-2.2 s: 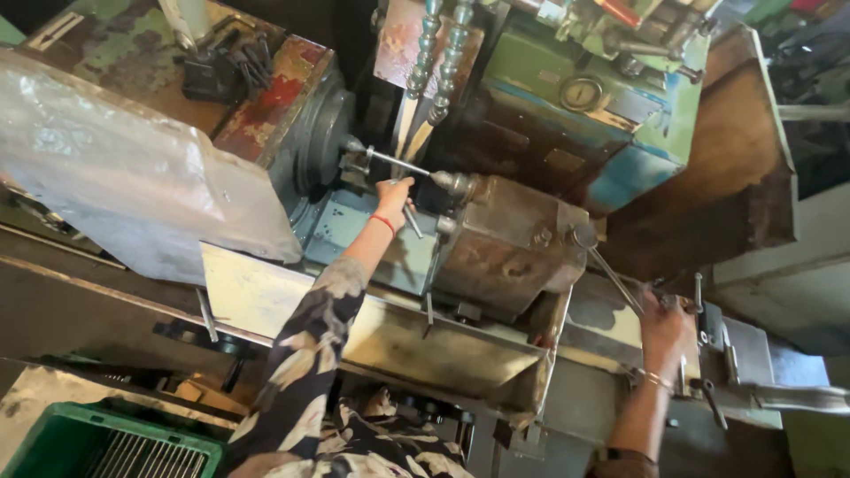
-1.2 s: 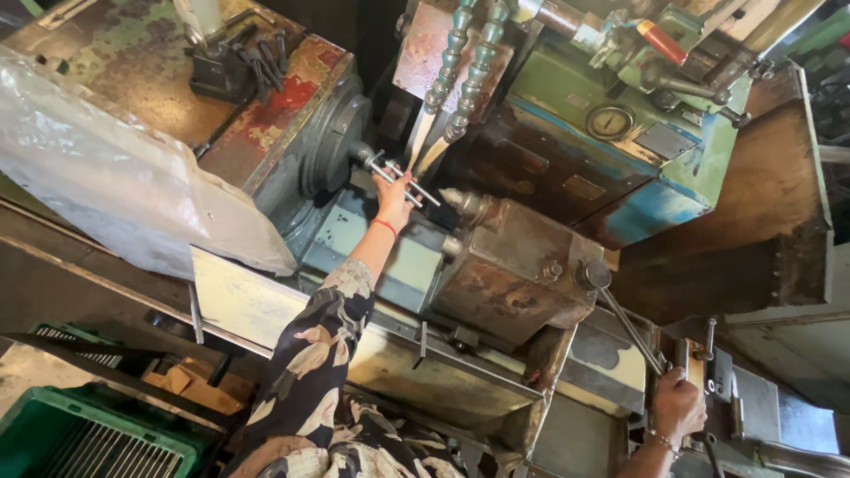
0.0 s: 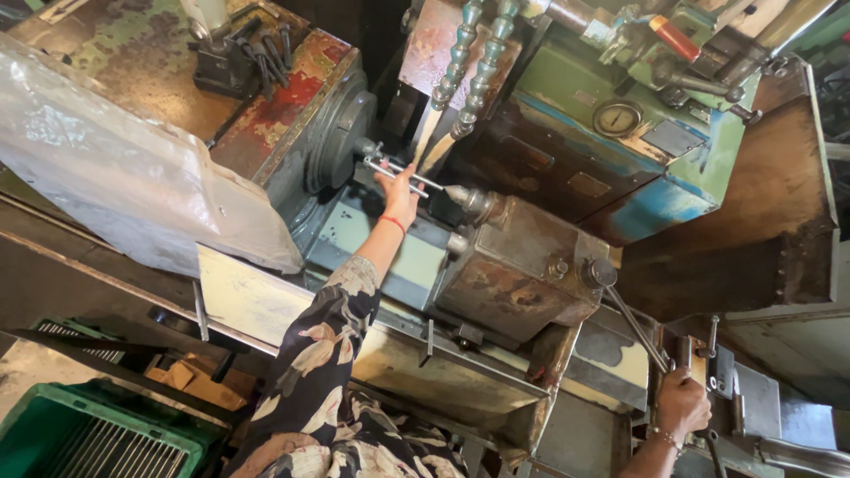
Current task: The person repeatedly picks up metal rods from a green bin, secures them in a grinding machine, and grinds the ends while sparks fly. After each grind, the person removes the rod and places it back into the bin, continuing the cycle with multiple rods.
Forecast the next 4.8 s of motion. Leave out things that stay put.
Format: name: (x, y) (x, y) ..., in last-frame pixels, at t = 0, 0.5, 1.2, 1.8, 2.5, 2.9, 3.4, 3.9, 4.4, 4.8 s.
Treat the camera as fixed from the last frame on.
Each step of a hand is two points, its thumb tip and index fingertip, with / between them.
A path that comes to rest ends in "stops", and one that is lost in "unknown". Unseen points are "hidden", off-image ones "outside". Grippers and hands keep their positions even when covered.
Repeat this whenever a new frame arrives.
steel rod: (397, 179) (398, 179) (396, 178) (378, 162) (237, 331) (127, 341) (105, 413) (38, 427) outside (98, 453)
ring-shaped metal drive dog: (372, 157) (372, 156) (370, 155) (372, 153) (222, 335) (126, 340) (90, 353) (48, 367) (4, 383) (105, 448)
steel tailstock lever: (635, 327) (633, 325) (634, 334) (634, 354) stops
left hand: (412, 164)/(386, 157) (413, 163)/(390, 155) (410, 159)/(387, 151) (398, 138)/(384, 143) (252, 334)/(255, 326) (146, 321)/(143, 328) (158, 402)/(159, 393) (105, 406)/(108, 406) (16, 355)/(26, 371) (136, 437)/(125, 442)
right hand: (685, 356)/(678, 381) (684, 361)/(682, 379) (676, 376)/(666, 394) (640, 444)/(614, 440) (538, 448)/(519, 450) outside outside outside outside (161, 477)/outside

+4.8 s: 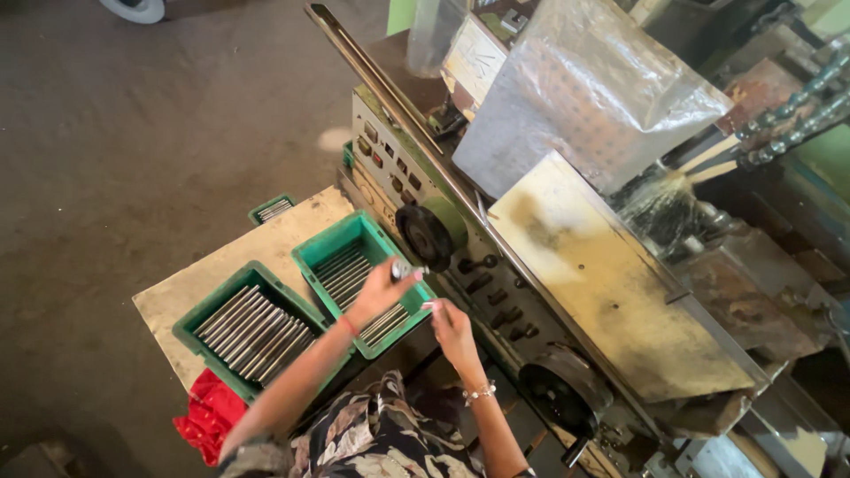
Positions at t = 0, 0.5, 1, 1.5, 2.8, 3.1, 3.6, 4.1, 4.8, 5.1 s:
steel rod: (398, 272) (394, 284) (377, 268) (388, 324) hidden hidden hidden hidden hidden hidden
steel rod: hidden hidden hidden hidden (280, 332) (387, 324) (457, 306) (456, 308) (466, 324) (489, 341)
ring-shaped metal drive dog: (405, 271) (404, 284) (418, 280) (498, 282) (504, 339) (464, 316) (468, 306) (466, 309) (473, 322) (495, 338)
left hand: (422, 275)/(406, 277) (416, 274)/(400, 289) (398, 254)/(390, 277) (391, 316)/(395, 312) (301, 337)/(297, 333) (388, 335)/(393, 322) (472, 316)/(471, 296) (482, 320)/(472, 308) (495, 337)/(484, 330) (521, 357)/(507, 348)
right hand: (434, 306)/(422, 312) (439, 285)/(430, 294) (410, 273)/(411, 269) (525, 305)/(522, 298) (528, 362)/(524, 355) (489, 332)/(487, 326) (485, 329)/(487, 322) (500, 330)/(487, 342) (491, 352)/(499, 348) (512, 374)/(519, 367)

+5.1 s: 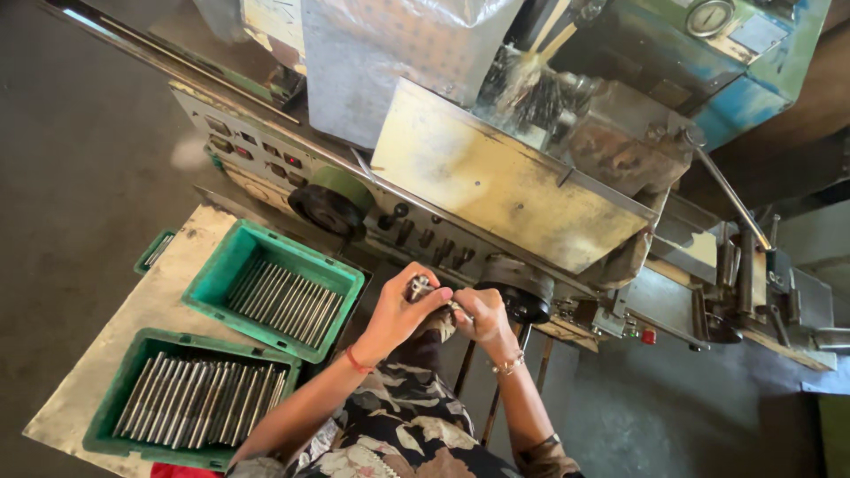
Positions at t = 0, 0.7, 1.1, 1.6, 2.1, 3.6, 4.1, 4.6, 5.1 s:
steel rod: hidden hidden hidden (521, 78) (521, 78) (503, 83) (516, 67) (421, 147) (299, 248)
steel rod: (414, 291) (442, 290) (484, 236) (517, 126) (513, 114) (518, 79) (532, 65) stops
ring-shaped metal drive dog: (421, 284) (466, 249) (510, 200) hidden hidden (496, 64) (502, 56) (509, 47) (509, 47)
ring-shaped metal drive dog: hidden hidden hidden (500, 60) (500, 60) (487, 64) (509, 33) (434, 131) (303, 243)
steel tailstock lever: (732, 197) (732, 197) (732, 197) (711, 199) (706, 209) (713, 199) (734, 196) stops
left hand: (449, 292)/(434, 289) (485, 261)/(474, 263) (530, 208)/(519, 212) (524, 83)/(517, 85) (516, 79)/(512, 74) (514, 67)/(491, 62) (521, 38)/(507, 40) (442, 149)/(431, 163) (319, 230)/(313, 253)
right hand: (450, 308)/(455, 298) (492, 300)/(482, 312) (529, 243)/(523, 263) (747, 220)/(756, 238) (750, 242)/(738, 267) (744, 251)/(737, 273) (697, 323)/(672, 326) (608, 338)/(592, 342) (366, 243)/(356, 256)

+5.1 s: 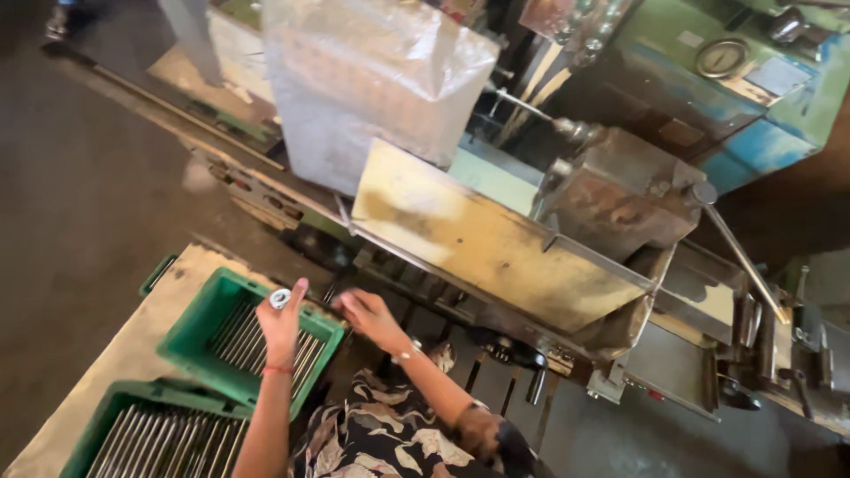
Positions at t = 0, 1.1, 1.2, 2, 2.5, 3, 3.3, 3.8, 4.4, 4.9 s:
steel rod: (280, 299) (265, 346) (250, 341) (304, 374) hidden hidden hidden hidden hidden hidden
steel rod: hidden hidden hidden hidden hidden (239, 443) (251, 403) (376, 313) (366, 366) (339, 379)
ring-shaped metal drive dog: (282, 297) (264, 349) (244, 346) (387, 319) (404, 341) (398, 344) (393, 341) (380, 317) (367, 367) (350, 332)
left hand: (302, 280)/(296, 304) (293, 324)/(266, 344) (266, 311)/(258, 340) (306, 379)/(307, 374) (245, 431)/(243, 420) (236, 431)/(237, 420) (239, 404)/(236, 394) (372, 325)/(374, 314) (380, 378)/(373, 357) (367, 321)/(361, 328)
right hand: (346, 297)/(337, 309) (298, 317)/(296, 327) (288, 313)/(280, 321) (421, 326)/(418, 318) (432, 350)/(429, 342) (426, 354)/(422, 346) (420, 347)/(416, 340) (413, 326)/(406, 318) (402, 337)/(407, 362) (393, 340)/(397, 334)

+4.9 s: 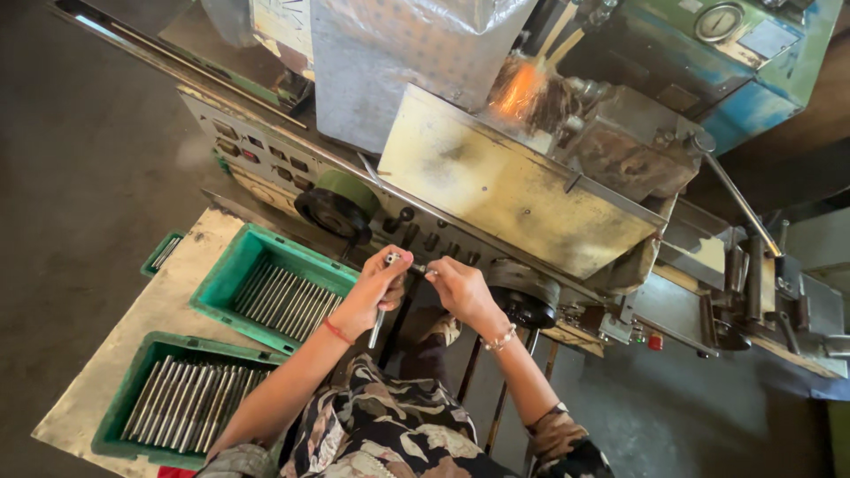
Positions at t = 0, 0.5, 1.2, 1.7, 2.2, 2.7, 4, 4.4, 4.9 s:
steel rod: (381, 312) (385, 310) (430, 277) (435, 298) (469, 253) (526, 130) (524, 115) (531, 112) (538, 94)
ring-shaped metal drive dog: (397, 260) (402, 257) (434, 273) (448, 268) (488, 220) hidden hidden hidden (510, 83)
steel tailstock lever: (742, 203) (742, 203) (742, 203) (742, 203) (742, 203) (725, 193) (719, 209) (724, 203) (727, 202)
left hand: (406, 257)/(400, 265) (422, 261)/(416, 265) (460, 279)/(448, 274) (477, 278)/(460, 275) (514, 228)/(502, 228) (530, 87)/(523, 96) (523, 78)/(519, 72) (541, 81)/(530, 77) (536, 82)/(516, 74)
right hand: (430, 276)/(433, 271) (428, 275)/(434, 268) (466, 297)/(456, 296) (479, 309)/(509, 313) (506, 252)/(523, 272) (752, 215)/(758, 230) (757, 247)/(745, 273) (770, 237)/(758, 262) (774, 238)/(752, 268)

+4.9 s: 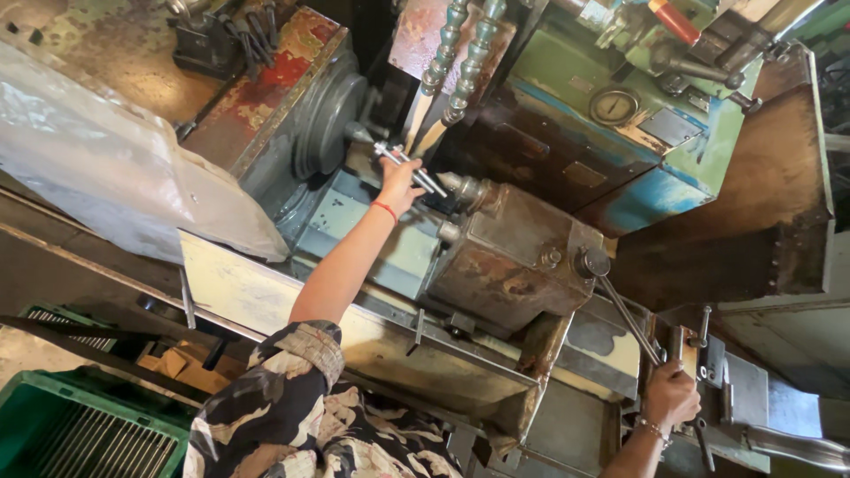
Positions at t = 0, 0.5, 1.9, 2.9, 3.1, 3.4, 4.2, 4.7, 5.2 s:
steel rod: (406, 171) (396, 168) (403, 171) (56, 439) (102, 449) outside outside outside outside
steel rod: (422, 175) (410, 170) (417, 159) (417, 159) hidden hidden hidden hidden hidden
ring-shaped metal drive dog: (381, 149) (370, 147) (374, 131) (55, 409) (69, 439) outside outside outside (61, 466)
ring-shaped metal drive dog: (400, 153) (382, 147) hidden (357, 154) hidden hidden hidden hidden hidden
steel tailstock lever: (630, 319) (627, 317) (635, 340) stops
small metal snap gauge: hidden hidden hidden (421, 273) (257, 384) (141, 443) (175, 442) (443, 296) hidden
left hand: (422, 159)/(401, 147) (409, 154)/(387, 140) (404, 142)/(394, 153) (69, 404)/(104, 412) (62, 403)/(78, 383) (73, 429)/(80, 412) (55, 455)/(49, 460) (14, 436)/(25, 427) (124, 407)/(110, 441)
right hand: (685, 351)/(663, 379) (682, 350)/(667, 378) (530, 449)/(520, 447) (405, 282)/(411, 285) (272, 363)/(267, 362) (131, 445)/(151, 446) (165, 445)/(185, 433) (424, 290)/(435, 298) (203, 420)/(205, 423)

